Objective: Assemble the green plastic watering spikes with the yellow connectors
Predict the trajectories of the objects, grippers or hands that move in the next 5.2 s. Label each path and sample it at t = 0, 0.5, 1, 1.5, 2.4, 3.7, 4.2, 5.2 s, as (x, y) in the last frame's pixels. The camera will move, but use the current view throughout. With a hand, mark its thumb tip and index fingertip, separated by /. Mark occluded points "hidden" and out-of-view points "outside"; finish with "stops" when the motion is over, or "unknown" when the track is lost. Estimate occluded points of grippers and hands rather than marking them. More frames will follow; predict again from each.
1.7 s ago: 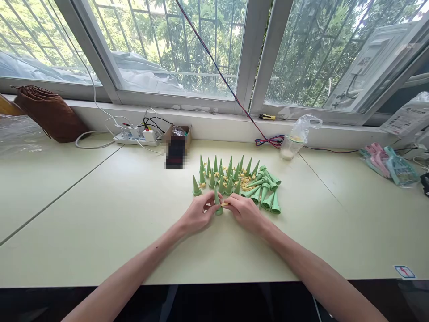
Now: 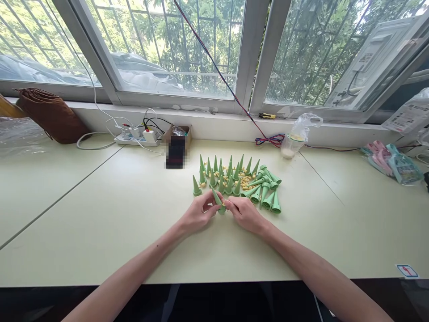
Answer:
green plastic watering spike: (218, 201) (217, 201) (217, 201) (217, 201) (208, 196) stops
small yellow connector: (224, 205) (223, 207) (223, 208) (221, 205) (217, 199) stops
left hand: (222, 205)/(222, 202) (223, 206)/(222, 203) (222, 207)/(223, 204) (224, 207)/(224, 203) (213, 198)/(213, 197) (215, 208)/(213, 200) (214, 208)/(212, 203) (214, 204)/(213, 204)
right hand: (225, 202)/(232, 214) (224, 207)/(231, 217) (223, 208)/(228, 218) (224, 208)/(228, 217) (227, 201)/(227, 207) (223, 203)/(223, 205) (229, 199)/(228, 202) (228, 199)/(226, 200)

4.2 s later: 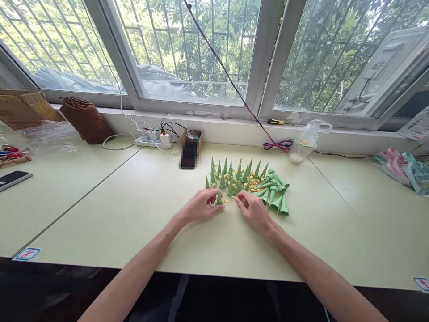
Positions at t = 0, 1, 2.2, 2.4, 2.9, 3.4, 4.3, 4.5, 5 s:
right hand: (237, 199)/(237, 202) (236, 199)/(235, 200) (235, 200)/(233, 200) (234, 202)/(232, 201) stops

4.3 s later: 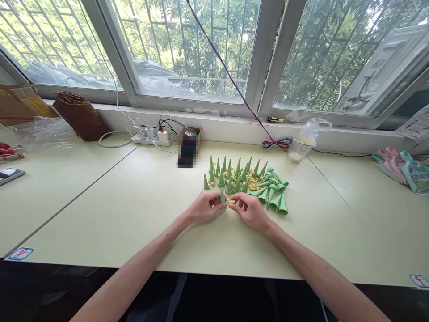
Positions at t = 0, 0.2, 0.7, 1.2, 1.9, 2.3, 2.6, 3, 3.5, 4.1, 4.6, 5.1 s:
right hand: (230, 204)/(229, 202) (230, 203)/(230, 206) (232, 203)/(231, 205) (232, 204)/(231, 204) (233, 202)/(233, 209) (233, 202)/(234, 210) (231, 204)/(232, 205) (232, 204)/(231, 204) (231, 204)/(231, 205) (232, 203)/(234, 210) stops

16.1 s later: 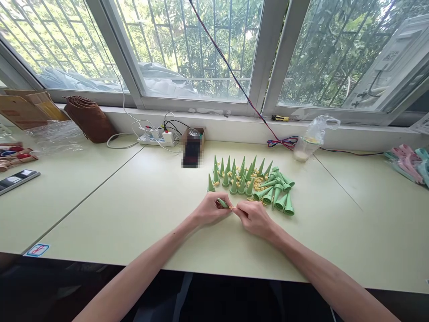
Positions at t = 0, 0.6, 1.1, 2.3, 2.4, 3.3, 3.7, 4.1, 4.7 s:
green plastic watering spike: (223, 203) (225, 202) (225, 201) (225, 201) (225, 201) (226, 202) (227, 201) (220, 192) (218, 187)
small yellow connector: (233, 207) (232, 206) (234, 207) (232, 205) (233, 205) (234, 202) (232, 203) (225, 192) hidden
left hand: (234, 210)/(231, 210) (231, 208)/(231, 208) (233, 208)/(235, 207) (233, 206)/(233, 207) (233, 206)/(233, 207) (213, 188)/(215, 189) (224, 204)/(222, 197) (222, 194)/(220, 195) (218, 183)/(216, 186)
right hand: (236, 208)/(244, 219) (234, 207)/(244, 218) (234, 208)/(246, 218) (235, 206)/(245, 217) (235, 206)/(244, 216) (239, 196)/(251, 206) (235, 201)/(246, 214) (232, 203)/(244, 214) (229, 206)/(243, 215)

